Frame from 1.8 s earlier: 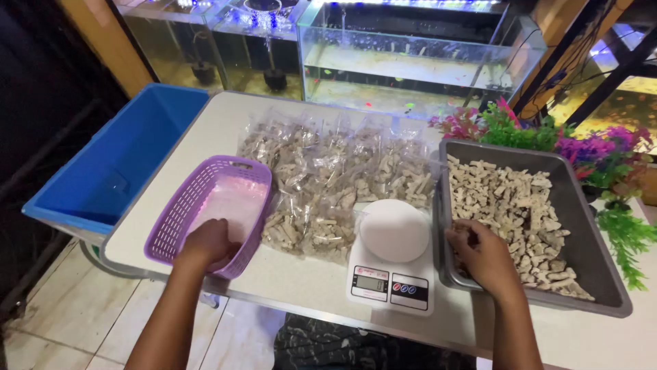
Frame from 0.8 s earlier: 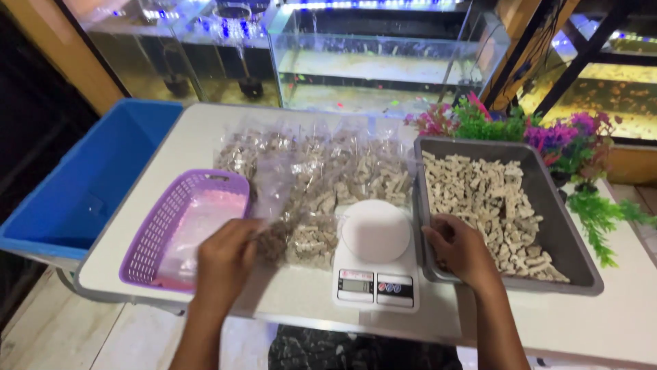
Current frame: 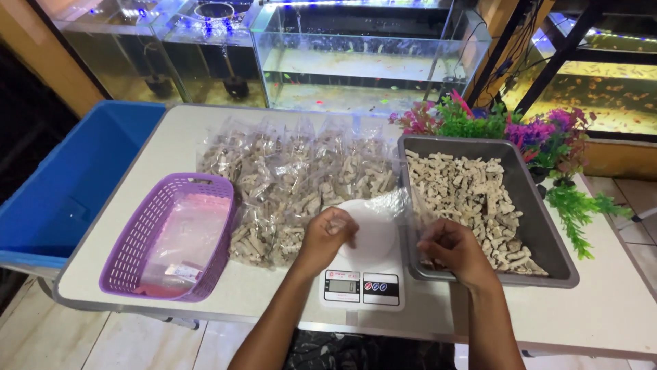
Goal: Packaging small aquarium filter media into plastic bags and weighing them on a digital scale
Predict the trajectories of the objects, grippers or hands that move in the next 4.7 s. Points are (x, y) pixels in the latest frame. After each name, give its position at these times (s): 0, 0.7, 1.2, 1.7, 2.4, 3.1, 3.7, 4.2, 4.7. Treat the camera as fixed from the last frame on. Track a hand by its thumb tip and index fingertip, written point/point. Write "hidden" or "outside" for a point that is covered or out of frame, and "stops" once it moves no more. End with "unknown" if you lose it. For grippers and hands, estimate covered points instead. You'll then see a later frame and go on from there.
clear plastic bag: (378, 221) (375, 230) (379, 235) (386, 238) (387, 231) (410, 239) (404, 245) (395, 240) (389, 243)
left hand: (354, 225)/(353, 220) (332, 217)/(343, 217) (345, 213)/(353, 218) (346, 216)/(357, 219) (377, 234)/(359, 206) (426, 306)/(405, 211) (397, 276)/(412, 212) (381, 271)/(385, 203) (378, 270)/(387, 208)
right hand: (417, 246)/(422, 239) (419, 244)/(415, 232) (425, 237)/(428, 214) (421, 239)/(429, 217) (419, 246)/(416, 219) (416, 243)/(419, 235) (416, 258)/(406, 243) (418, 251)/(411, 224) (414, 254)/(406, 240)

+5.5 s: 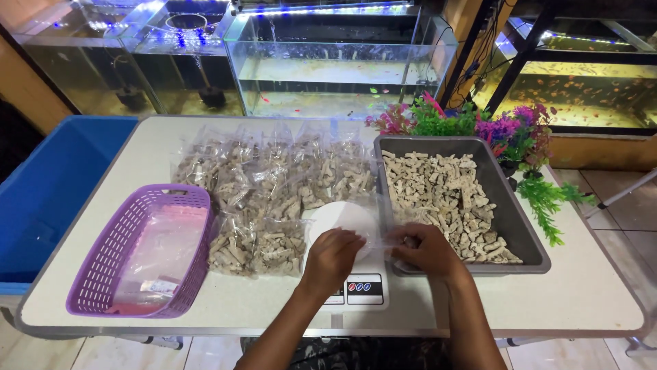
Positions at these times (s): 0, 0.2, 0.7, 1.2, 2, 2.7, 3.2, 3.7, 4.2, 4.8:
clear plastic bag: (372, 231) (370, 228) (368, 230) (363, 239) (364, 236) (359, 235) stops
long beige coral piece: hidden hidden hidden hidden hidden hidden hidden (447, 183) (388, 223) (373, 221)
left hand: (361, 245)/(365, 244) (356, 240)/(357, 243) (362, 247)/(361, 248) (364, 292)/(360, 210) (368, 285)/(358, 208) (366, 271)/(341, 203) (367, 266)/(343, 199) (366, 266)/(334, 200) (365, 264)/(337, 198) (364, 263)/(349, 200)
right hand: (389, 254)/(388, 241) (387, 253)/(392, 238) (398, 245)/(386, 226) (392, 263)/(383, 220) (394, 246)/(396, 205) (466, 206)/(478, 214) (453, 204)/(468, 210) (459, 198)/(464, 202) (402, 237)/(411, 232) (389, 217)/(392, 214)

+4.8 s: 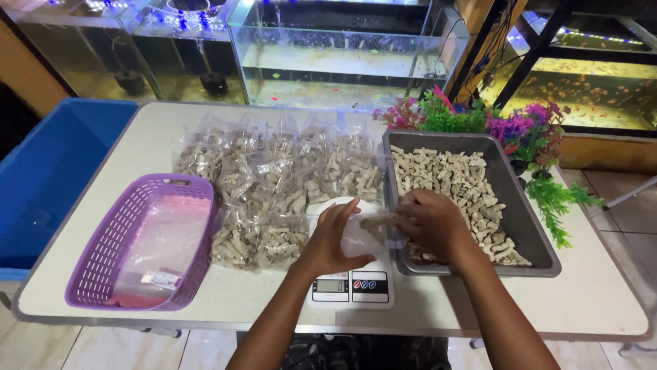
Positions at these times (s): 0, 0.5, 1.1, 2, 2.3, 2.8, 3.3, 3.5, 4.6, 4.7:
long beige coral piece: (380, 220) (361, 221) hidden hidden hidden (357, 227) (358, 233) (359, 235) (354, 239) (354, 239)
left hand: (370, 263)/(356, 199) (374, 258)/(360, 197) (376, 257)/(359, 198) (367, 248)/(354, 195) (362, 244)/(355, 199) (350, 239)/(353, 205) (344, 240)/(349, 221) (341, 236)/(342, 237) (350, 252)/(340, 243) (351, 254)/(339, 244)
right hand: (397, 217)/(399, 214) (360, 223)/(363, 220) (366, 227)/(373, 226) (369, 235)/(369, 233) (373, 228)/(367, 224) (375, 220)/(369, 214) (379, 227)/(372, 221) (375, 233)/(372, 226) (455, 214)/(458, 208) (457, 226)/(467, 224)

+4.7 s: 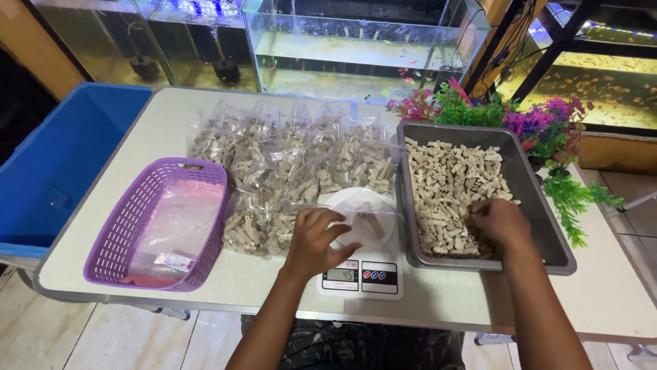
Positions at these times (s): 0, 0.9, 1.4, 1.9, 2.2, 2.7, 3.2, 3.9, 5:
beige coral piece: hidden (443, 223) (406, 242) (366, 218) (366, 216) (352, 208) stops
left hand: (360, 241)/(348, 231) (341, 251)/(333, 251) (340, 254)/(334, 254) (340, 254)/(334, 254) (342, 253)/(335, 254) (341, 253)/(333, 255) (342, 255)/(334, 255) (336, 251)/(330, 254) (332, 258)/(326, 256)
right hand: (468, 219)/(478, 217) (442, 229)/(440, 223) (400, 257)/(406, 247) (372, 233)/(378, 234) (372, 234)/(375, 236) (367, 238)/(379, 238) (370, 245)/(366, 232) (464, 224)/(463, 210) (450, 231)/(449, 220)

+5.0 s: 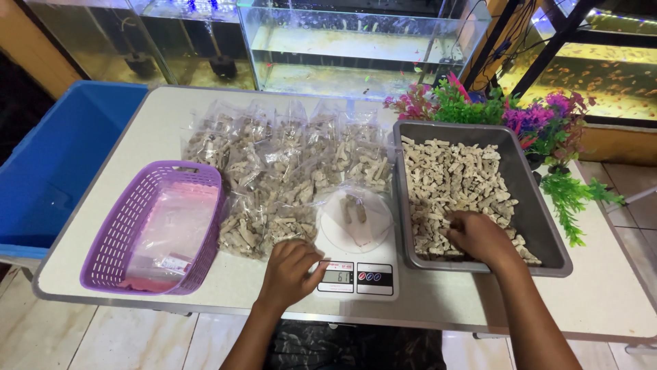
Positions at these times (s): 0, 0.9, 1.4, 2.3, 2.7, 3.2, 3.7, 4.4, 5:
beige coral piece: hidden hidden (417, 199) (415, 193) (430, 211) (365, 237) (358, 212) (335, 212) (335, 212)
right hand: (446, 232)/(446, 220) (413, 205)/(416, 210) (408, 211)/(412, 189) (416, 201)/(415, 194) (434, 223)/(432, 208) (365, 252)/(362, 239) (355, 224)/(356, 216) (362, 238)/(359, 229) (448, 187)/(458, 181)

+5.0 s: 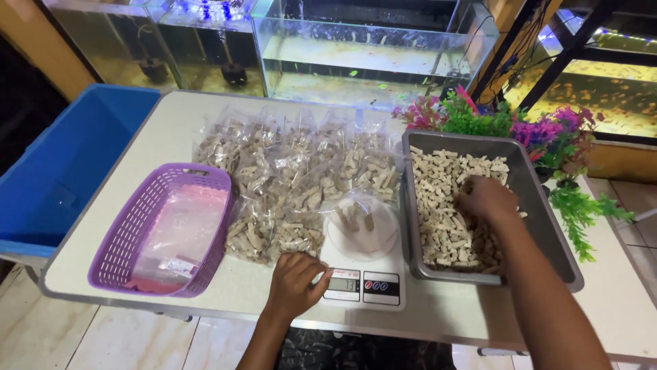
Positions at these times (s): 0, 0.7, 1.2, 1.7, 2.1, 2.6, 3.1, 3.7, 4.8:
beige coral piece: (461, 195) (413, 228) (358, 214) (350, 221) (350, 221) (350, 221) (350, 221) (350, 221) hidden
beige coral piece: hidden hidden hidden hidden hidden hidden (476, 192) (466, 181) (357, 233)
right hand: (455, 197)/(465, 192) (413, 245)/(418, 237) (367, 225)/(359, 226) (458, 217)/(457, 202) (487, 242)/(488, 225) (487, 200)/(498, 179) (473, 191)/(485, 189) (468, 187)/(475, 188) (446, 208)/(443, 198)

